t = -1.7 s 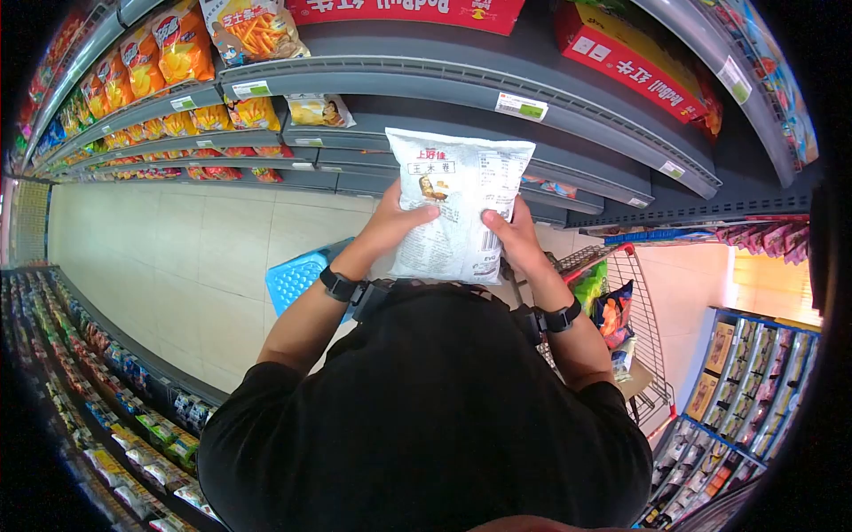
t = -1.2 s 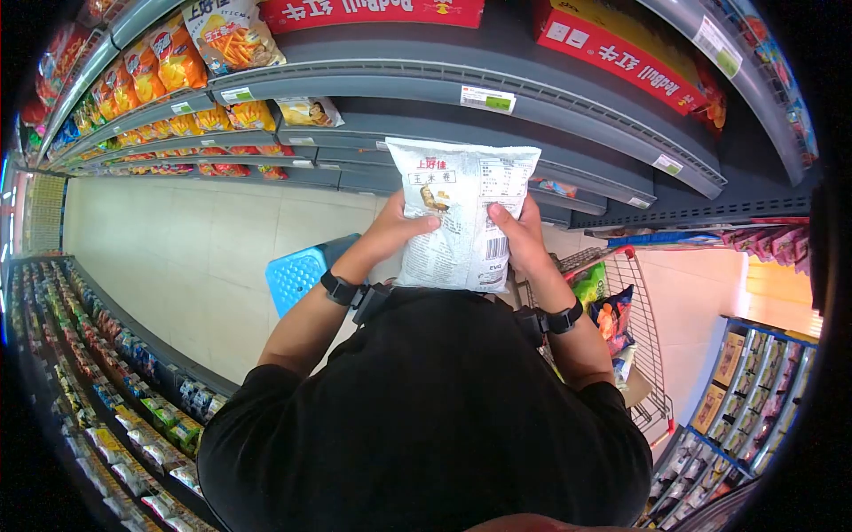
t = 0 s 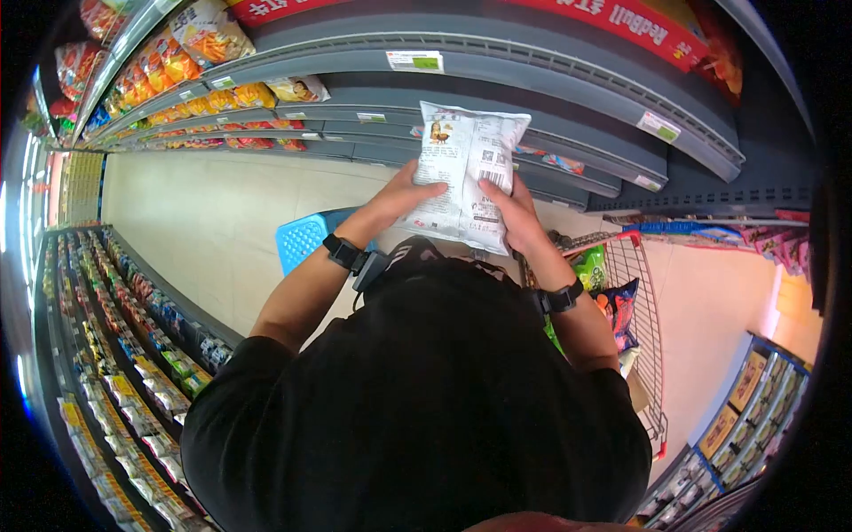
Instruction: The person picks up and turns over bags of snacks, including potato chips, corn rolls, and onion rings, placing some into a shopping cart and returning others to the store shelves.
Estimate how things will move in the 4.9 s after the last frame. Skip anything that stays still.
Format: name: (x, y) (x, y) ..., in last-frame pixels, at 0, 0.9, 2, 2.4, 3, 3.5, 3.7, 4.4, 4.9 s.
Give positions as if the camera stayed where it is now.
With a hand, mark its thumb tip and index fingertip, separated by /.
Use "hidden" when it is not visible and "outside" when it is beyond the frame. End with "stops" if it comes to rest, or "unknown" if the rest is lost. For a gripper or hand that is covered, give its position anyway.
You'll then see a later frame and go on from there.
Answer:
white corn roll snack bag: (465, 176) (360, 140) (343, 91) (351, 94) (351, 80) stops
cream cheese sticks snack bag: (628, 359) (628, 359) (628, 359) (628, 359) (628, 359) (628, 359) (628, 359) (614, 376) (612, 377)
left hand: (447, 181)/(438, 164) (311, 113)/(332, 114) (311, 72)/(317, 64) (310, 70)/(316, 65) (368, 124)/(369, 107) (470, 241)/(477, 235) (491, 252)/(496, 247) (480, 265)/(485, 259) (486, 271)/(490, 264)
right hand: (484, 182)/(485, 167) (370, 119)/(379, 125) (348, 76)/(359, 66) (366, 77)/(379, 67) (438, 156)/(441, 153) (583, 340)/(582, 334) (604, 376)/(600, 380) (611, 391)/(610, 394) (616, 391)/(619, 395)

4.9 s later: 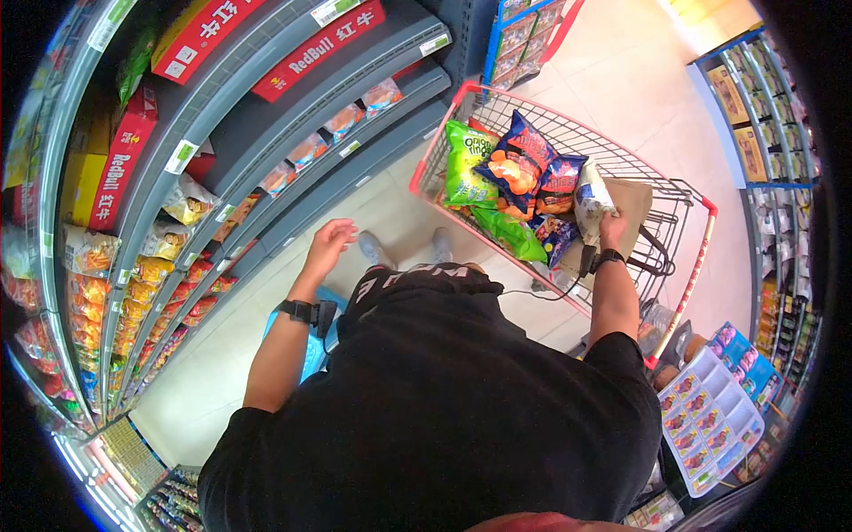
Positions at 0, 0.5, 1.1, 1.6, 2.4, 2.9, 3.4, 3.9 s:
cream cheese sticks snack bag: (592, 202) (605, 210) (385, 186) (348, 195) (376, 200) (374, 176) (399, 191) (378, 191)
left hand: (349, 230)/(352, 223) (354, 233)/(359, 223) (330, 200)/(364, 184) (306, 205)/(332, 186) (346, 221)/(328, 170) (350, 225)/(306, 176) (346, 232)/(374, 231) (346, 210)/(322, 170)
right hand: (607, 209)/(615, 208) (636, 194)/(633, 200) (435, 232)/(425, 231) (383, 298)/(373, 295) (391, 214)/(389, 171) (425, 147)/(404, 142) (439, 145)/(406, 164) (409, 199)/(397, 153)

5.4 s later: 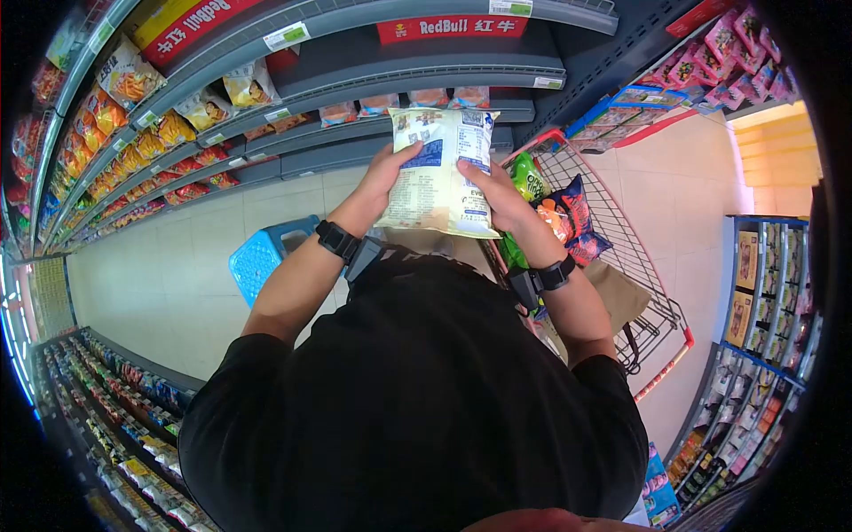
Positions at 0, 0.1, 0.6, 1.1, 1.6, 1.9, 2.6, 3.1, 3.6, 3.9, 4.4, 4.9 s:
cream cheese sticks snack bag: (441, 170) (437, 170) (397, 159) (303, 121) (237, 104) (174, 79) (159, 34) (172, 36) (162, 44) (166, 36) (168, 51) (168, 51)
left hand: (421, 145)/(431, 145) (416, 145)/(424, 145) (373, 141)/(367, 136) (260, 109)/(291, 101) (197, 119)/(212, 105) (154, 107)/(158, 83) (134, 42)/(128, 43) (139, 50)/(140, 47) (164, 34)/(149, 22) (172, 39)/(152, 29) (285, 103)/(271, 84) (373, 197)/(368, 177)
right hand: (460, 164)/(455, 160) (456, 163)/(450, 159) (414, 151)/(418, 143) (308, 104)/(315, 88) (253, 96)/(266, 90) (174, 87)/(194, 52) (158, 38)/(169, 11) (183, 40)/(186, 21) (310, 58)/(306, 48) (492, 159)/(489, 156) (555, 237)/(551, 235) (518, 283)/(534, 264)

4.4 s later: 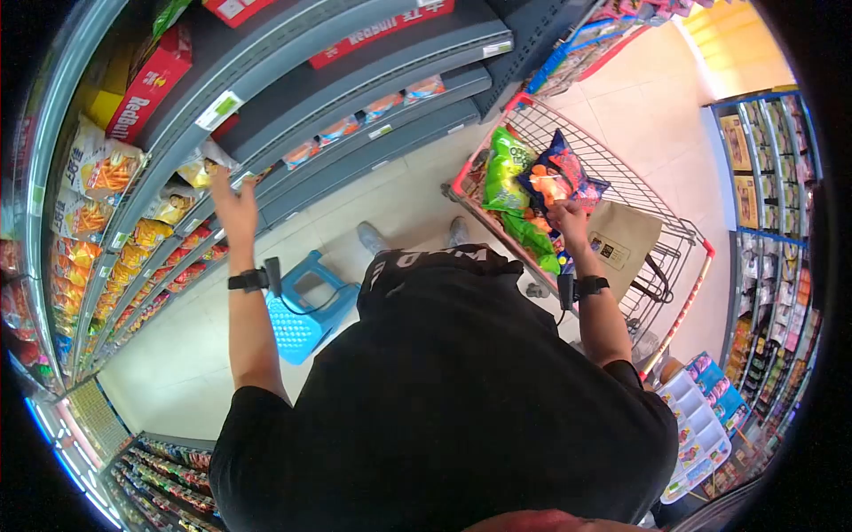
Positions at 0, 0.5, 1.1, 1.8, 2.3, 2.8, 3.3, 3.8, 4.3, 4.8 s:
white corn roll snack bag: (202, 164) (202, 164) (202, 164) (202, 164) (202, 164) (202, 164) (216, 167) (213, 171) (188, 184) (188, 184)
green onion rings bag: (531, 241) (531, 233) (551, 234) (407, 219) (306, 221) (290, 207) (320, 190) (321, 186) (303, 172) (252, 198)
left hand: (246, 178)/(223, 164) (370, 234)/(357, 216) (426, 214)/(417, 187) (387, 225)/(366, 194) (274, 228)/(266, 202) (213, 217)/(228, 196) (186, 163)/(183, 159) (187, 173)/(183, 175) (214, 202)/(217, 194) (228, 227)/(226, 192)
right hand: (557, 204)/(552, 203) (536, 259)/(544, 233) (571, 223)/(572, 218) (431, 207)/(426, 178) (321, 215)/(325, 190) (290, 205)/(298, 181) (327, 186)/(338, 163) (327, 182)/(342, 160) (308, 175)/(320, 151) (259, 208)/(272, 168)

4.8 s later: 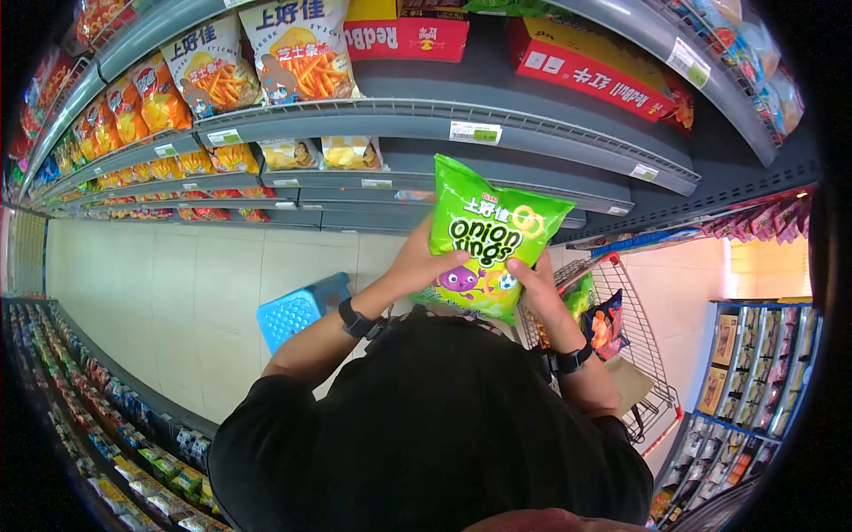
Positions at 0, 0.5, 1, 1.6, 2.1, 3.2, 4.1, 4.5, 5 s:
green onion rings bag: (489, 241) (493, 195) (498, 233) (490, 237) (543, 194) (439, 28) (435, 68) stops
left hand: (468, 253)/(459, 213) (486, 253)/(466, 198) (474, 237)/(471, 207) (475, 209)/(482, 208) (471, 223)/(469, 177) (439, 23)/outside (389, 44)/(372, 25) (640, 360)/(659, 352) (696, 452)/(730, 407)
right hand: (508, 259)/(514, 228) (501, 265)/(523, 211) (535, 260)/(531, 225) (527, 235)/(516, 223) (553, 218)/(566, 196) (470, 52)/(491, 15) (567, 295)/(566, 290) (586, 355)/(582, 353) (598, 353)/(595, 353)

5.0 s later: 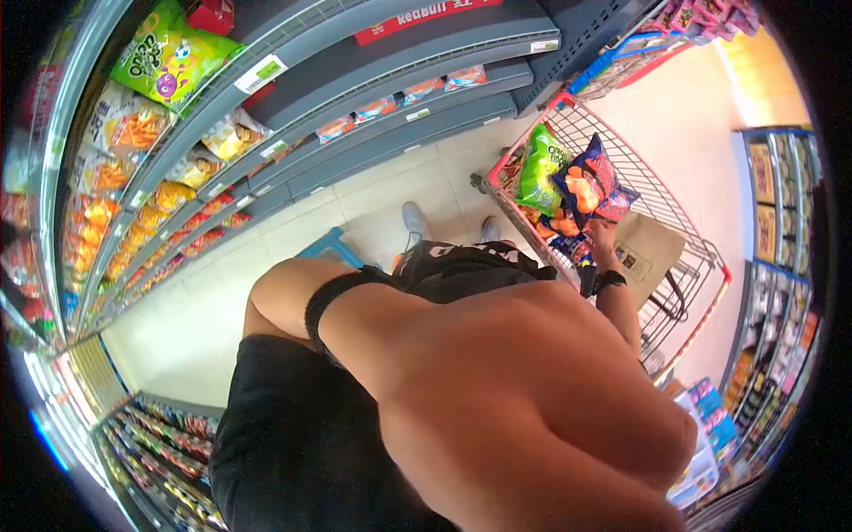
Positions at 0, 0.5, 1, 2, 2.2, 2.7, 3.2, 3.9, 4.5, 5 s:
dark blue barbecue potato chips bag: (586, 181) (593, 187) (591, 187) (279, 364) (263, 374) (264, 336) (265, 219) (365, 133) (370, 122) (292, 146)
left hand: outside/(670, 436) (639, 521)/(805, 319) unknown
right hand: (592, 219)/(591, 219) (603, 182)/(583, 184) (603, 191)/(597, 199) (342, 327)/(343, 319) (303, 347)/(300, 313) (302, 298)/(305, 276) (323, 225)/(310, 186) (389, 107)/(384, 109) (387, 115)/(392, 109) (338, 150)/(338, 118)

